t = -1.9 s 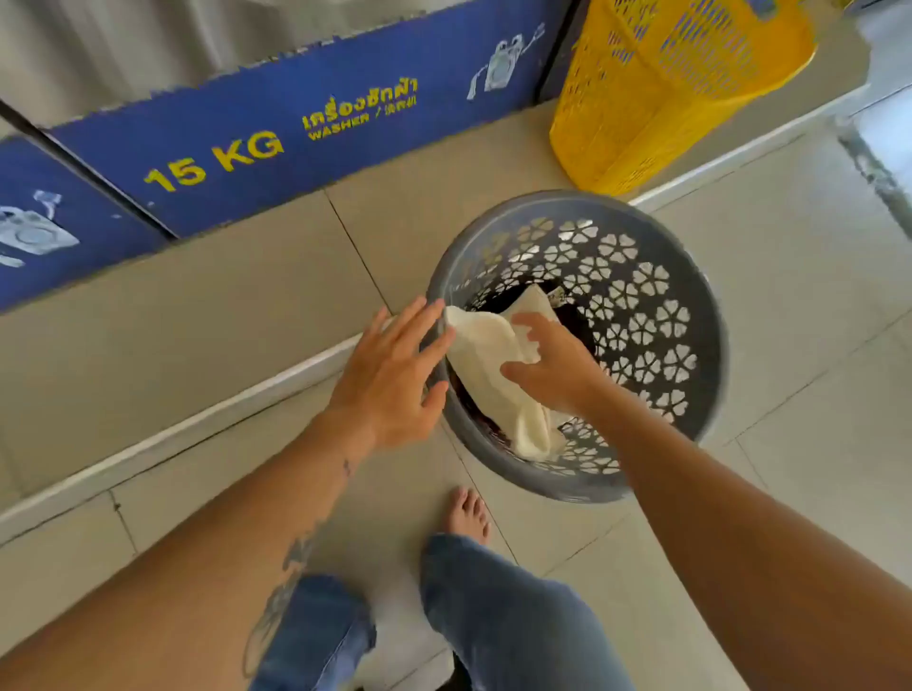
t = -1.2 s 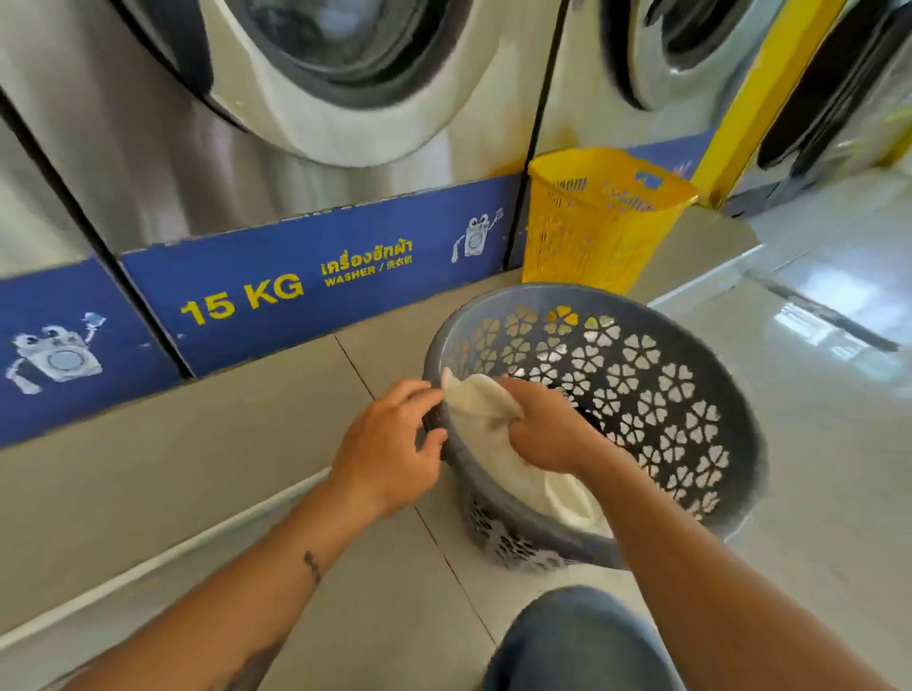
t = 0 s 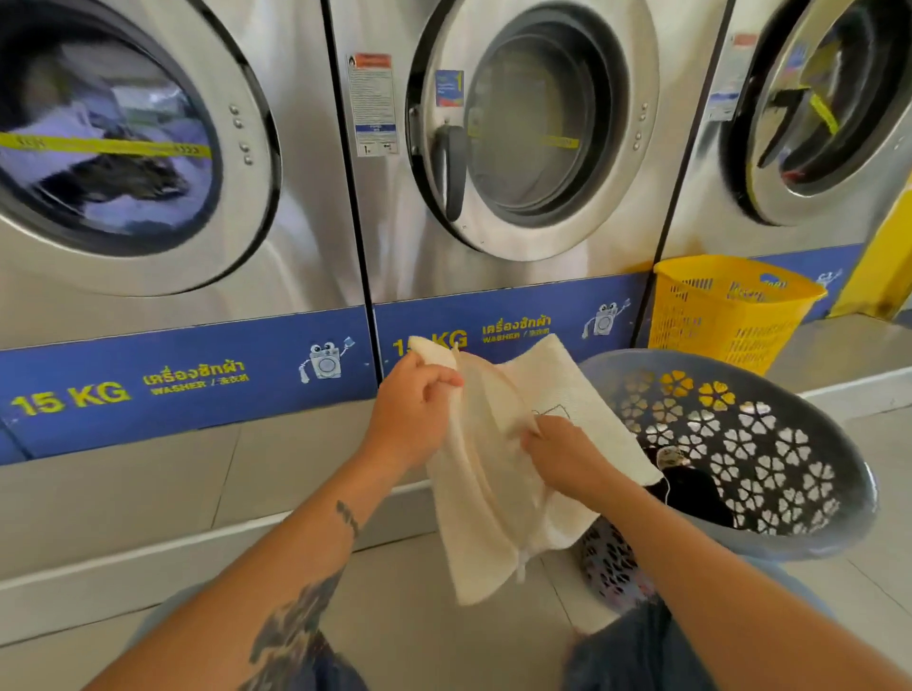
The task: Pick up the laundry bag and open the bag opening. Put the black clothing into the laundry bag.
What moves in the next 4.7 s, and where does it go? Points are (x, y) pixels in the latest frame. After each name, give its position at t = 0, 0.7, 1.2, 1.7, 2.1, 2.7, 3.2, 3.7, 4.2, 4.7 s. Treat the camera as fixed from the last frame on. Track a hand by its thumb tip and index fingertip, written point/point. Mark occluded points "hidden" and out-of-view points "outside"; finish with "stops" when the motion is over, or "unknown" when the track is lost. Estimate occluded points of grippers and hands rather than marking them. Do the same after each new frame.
cream mesh laundry bag: (506, 456) (412, 485) (523, 470) (545, 469) (537, 459) (532, 455) (484, 426) (490, 436) (498, 451) (489, 452)
black garment: (691, 496) (691, 496) (691, 496) (691, 496) (691, 496) (613, 417) (574, 419) (564, 454) (570, 431) (565, 467)
left hand: (436, 382)/(463, 382) (360, 444)/(400, 410) (480, 400)/(505, 385) (520, 405)/(540, 394) (517, 405)/(541, 391) (513, 378)/(535, 367) (471, 366)/(507, 346) (480, 372)/(514, 354) (481, 383)/(513, 363) (476, 382)/(507, 362)
right hand: (530, 438)/(513, 450) (484, 501)/(463, 458) (594, 425)/(571, 404) (656, 504)/(639, 455) (656, 529)/(620, 479) (630, 381)/(618, 378) (515, 428)/(500, 403) (542, 449)/(566, 381) (550, 436)/(551, 384) (556, 470)/(562, 390)

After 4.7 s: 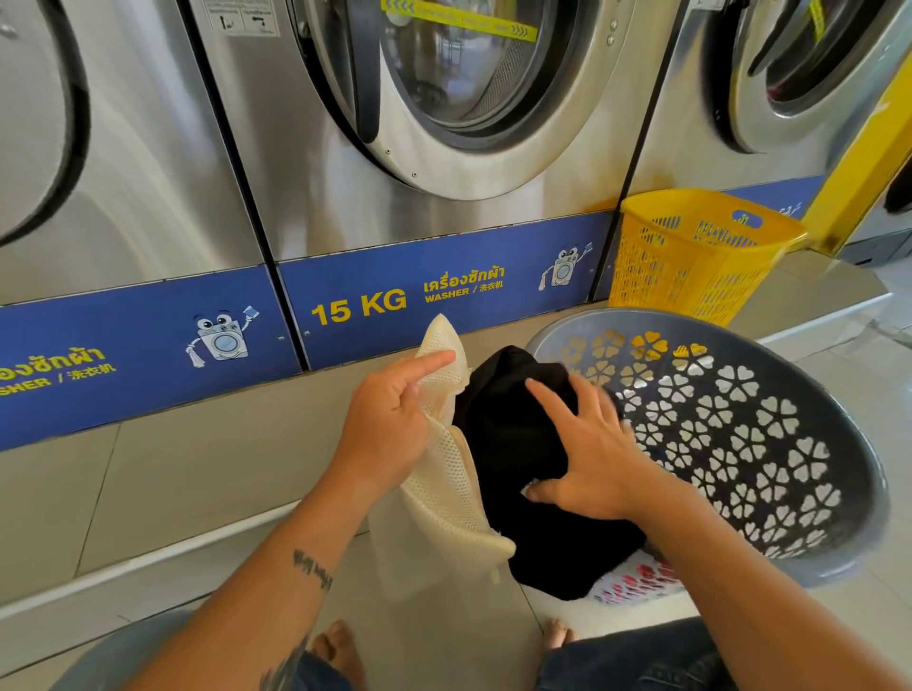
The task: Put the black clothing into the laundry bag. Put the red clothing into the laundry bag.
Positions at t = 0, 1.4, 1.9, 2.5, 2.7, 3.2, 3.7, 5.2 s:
cream mesh laundry bag: (430, 492) (455, 498) (429, 465) (405, 524) (412, 547) (412, 549) (417, 519) (491, 464)
black garment: (530, 470) (522, 485) (469, 516) (471, 541) (478, 543) (461, 538) (455, 508) (527, 459)
left hand: (410, 381)/(452, 349) (432, 406)/(474, 371) (419, 380)/(465, 341) (377, 419)/(429, 393) (395, 440)/(451, 417) (380, 430)/(430, 413) (375, 414)/(419, 392) (468, 370)/(498, 348)
right hand: (521, 488)/(526, 377) (536, 464)/(521, 415) (454, 510)/(425, 467) (496, 488)/(487, 470) (467, 486)/(477, 487) (506, 531)/(499, 554) (487, 555)/(459, 504) (603, 500)/(584, 454)

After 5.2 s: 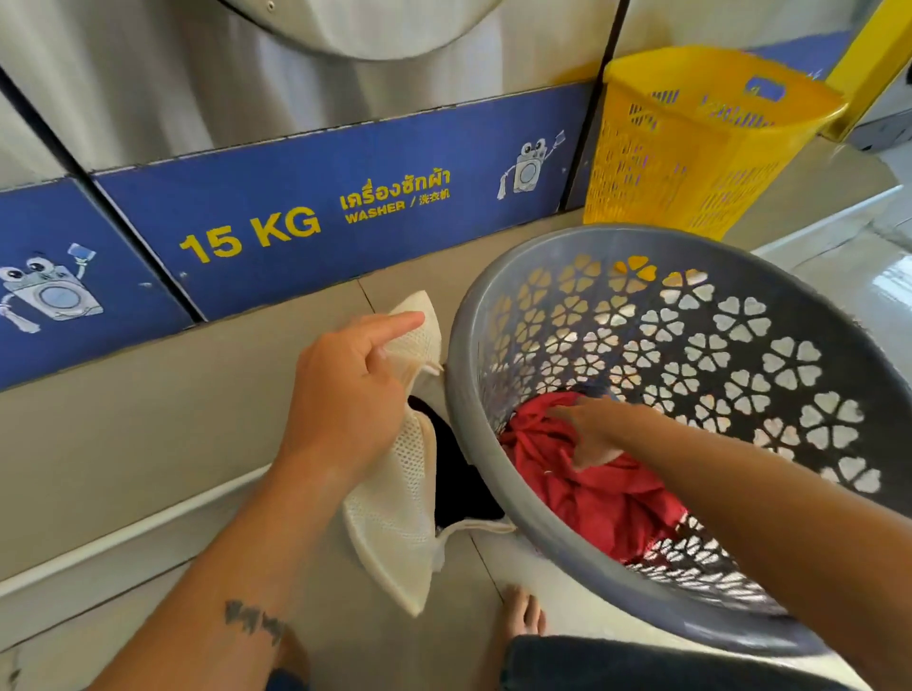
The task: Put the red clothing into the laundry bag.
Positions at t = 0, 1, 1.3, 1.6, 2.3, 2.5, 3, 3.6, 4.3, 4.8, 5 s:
cream mesh laundry bag: (406, 484) (370, 458) (321, 509) (285, 546) (287, 535) (302, 535) (286, 533) (286, 538) (295, 534) (265, 530) (250, 524)
black garment: (456, 477) (431, 456) (412, 541) (370, 586) (395, 577) (413, 564) (398, 551) (390, 560) (402, 559) hidden hidden
red garment: (591, 477) (558, 407) (381, 394) (399, 403) (444, 450) (435, 435) (424, 430) (350, 431) (438, 435) (439, 409) (410, 442)
left hand: (366, 346)/(415, 305) (288, 324)/(344, 254) (284, 315)/(343, 237) (229, 344)/(313, 270) (219, 352)/(281, 272) (240, 358)/(307, 282) (205, 350)/(265, 264) (204, 364)/(257, 273) (230, 368)/(288, 287) (188, 363)/(253, 273) (167, 356)/(237, 265)
right hand: (569, 468)/(548, 409) (598, 364)/(562, 358) (414, 465)/(402, 466) (377, 487)/(379, 456) (483, 495)/(482, 439) (469, 436)/(474, 383) (484, 450)/(467, 331) (388, 470)/(405, 398) (475, 442)/(476, 401) (381, 530)/(348, 505) (419, 459)/(429, 316)

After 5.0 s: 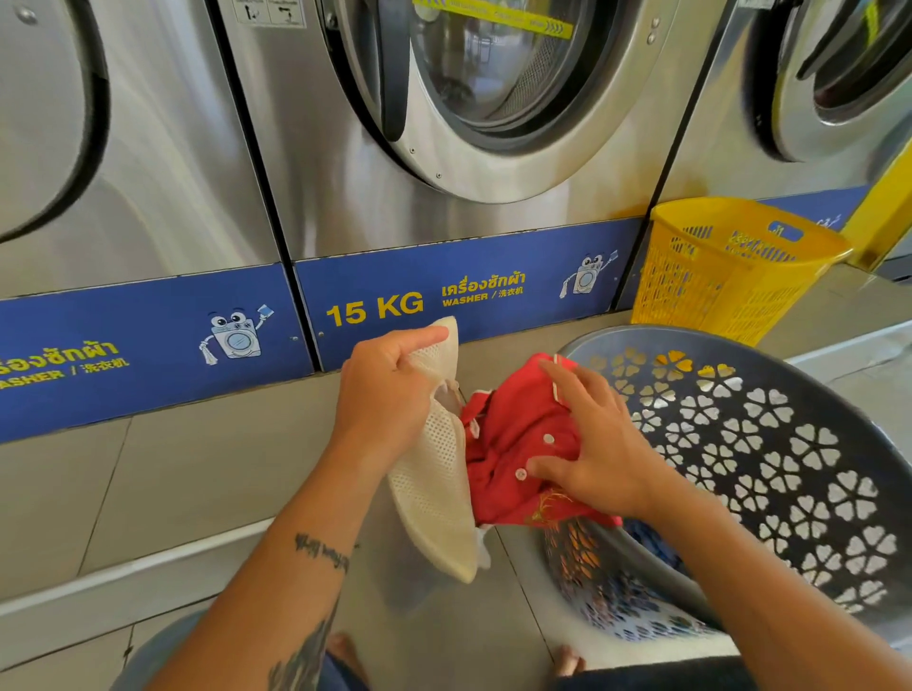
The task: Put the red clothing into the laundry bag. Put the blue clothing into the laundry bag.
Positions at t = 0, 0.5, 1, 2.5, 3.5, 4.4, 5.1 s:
cream mesh laundry bag: (435, 477) (455, 501) (450, 535) (494, 573) (509, 513) (490, 507) (453, 506)
red garment: (524, 449) (506, 458) (493, 516) (527, 560) (529, 503) (537, 515) hidden
blue garment: (653, 541) (653, 541) (653, 541) (653, 541) (640, 535) (631, 450) (545, 490)
left hand: (408, 367)/(446, 322) (443, 384)/(482, 338) (415, 426)/(466, 397) (433, 437)/(484, 397) (473, 436)/(506, 424) (443, 385)/(486, 347) (419, 382)/(464, 345)
right hand: (525, 466)/(536, 369) (493, 484)/(465, 447) (489, 542)/(469, 479) (605, 507)/(583, 443) (638, 557)/(620, 497) (627, 408)/(633, 403) (541, 484)/(547, 390)

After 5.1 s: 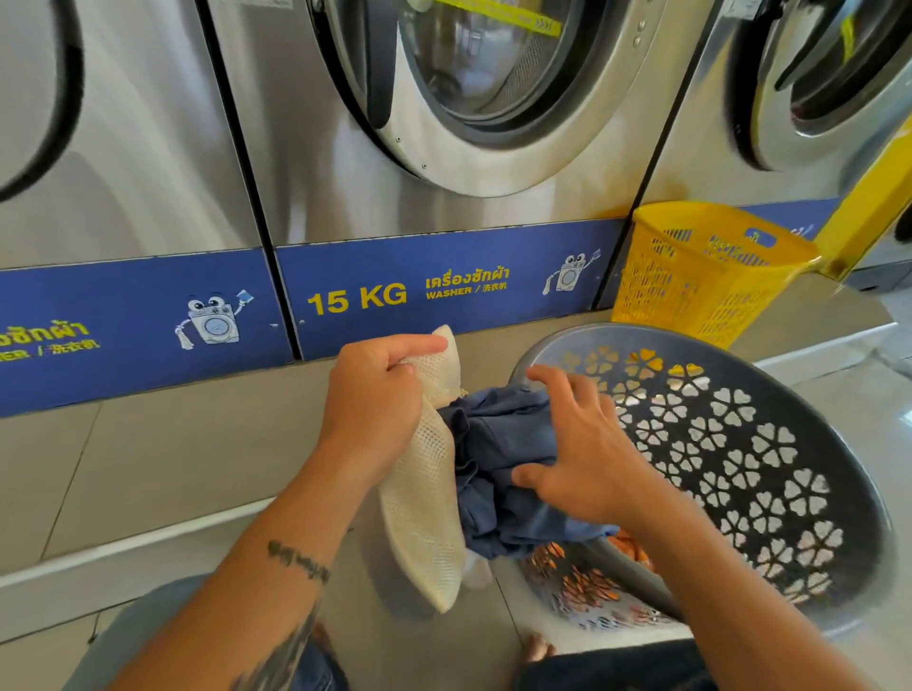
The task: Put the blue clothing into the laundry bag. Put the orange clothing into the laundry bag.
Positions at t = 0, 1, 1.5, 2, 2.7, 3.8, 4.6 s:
cream mesh laundry bag: (425, 492) (401, 493) (390, 569) (341, 559) (362, 567) (479, 529) (462, 493)
blue garment: (510, 470) (455, 464) (450, 561) (370, 542) (385, 532) (521, 519) (487, 475)
orange garment: (627, 549) (627, 549) (627, 549) (627, 549) (627, 549) (627, 549) (610, 539)
left hand: (394, 369)/(441, 333) (362, 367)/(411, 334) (361, 496)/(399, 464) (278, 495)/(321, 461) (300, 495)/(348, 472) (422, 422)/(460, 390) (425, 428)/(465, 428)
right hand: (513, 473)/(523, 381) (465, 518)/(441, 436) (464, 535)/(453, 517) (354, 605)/(351, 607) (361, 566)/(377, 539) (606, 499)/(592, 444) (552, 544)/(543, 516)

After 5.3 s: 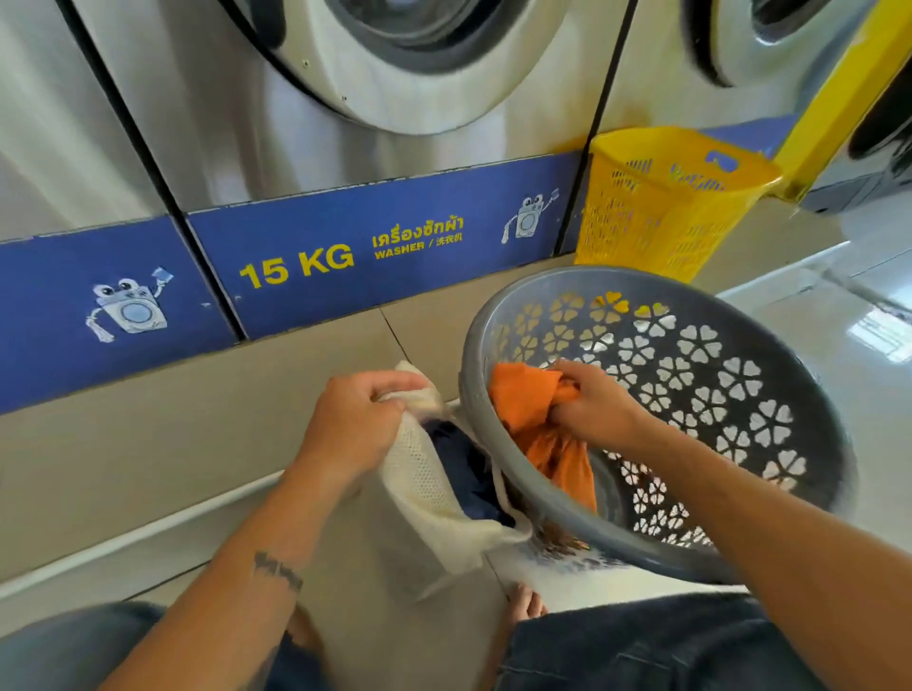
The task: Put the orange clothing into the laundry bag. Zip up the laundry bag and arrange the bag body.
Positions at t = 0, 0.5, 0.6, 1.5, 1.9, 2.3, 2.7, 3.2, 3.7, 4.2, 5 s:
cream mesh laundry bag: (435, 492) (361, 472) (354, 480) (374, 641) outside (261, 660) (264, 649) (279, 640) (280, 641) (283, 625) (294, 632)
blue garment: (467, 470) hidden hidden hidden hidden hidden hidden hidden hidden hidden (351, 580)
orange garment: (544, 427) (500, 407) (482, 411) (450, 529) (311, 640) (331, 630) (288, 642) (312, 632) (296, 645) (280, 589) (283, 583)
left hand: (398, 406)/(435, 385) (356, 347)/(395, 290) (348, 360)/(388, 306) (336, 535)/(350, 494) (214, 615)/(248, 553) (201, 610)/(237, 531) (196, 581)/(222, 511) (194, 575)/(235, 521) (231, 597)/(246, 506) (170, 585)/(189, 513) (187, 561)/(208, 509)
right hand: (558, 414)/(549, 406) (419, 489)/(388, 463) (431, 495)/(412, 497) (356, 547)/(360, 497) (266, 655)/(266, 645) (287, 608)/(276, 572) (283, 625)/(267, 618) (288, 582)/(276, 540) outside/(301, 554) (240, 653)/(219, 621) (363, 615)/(358, 562)

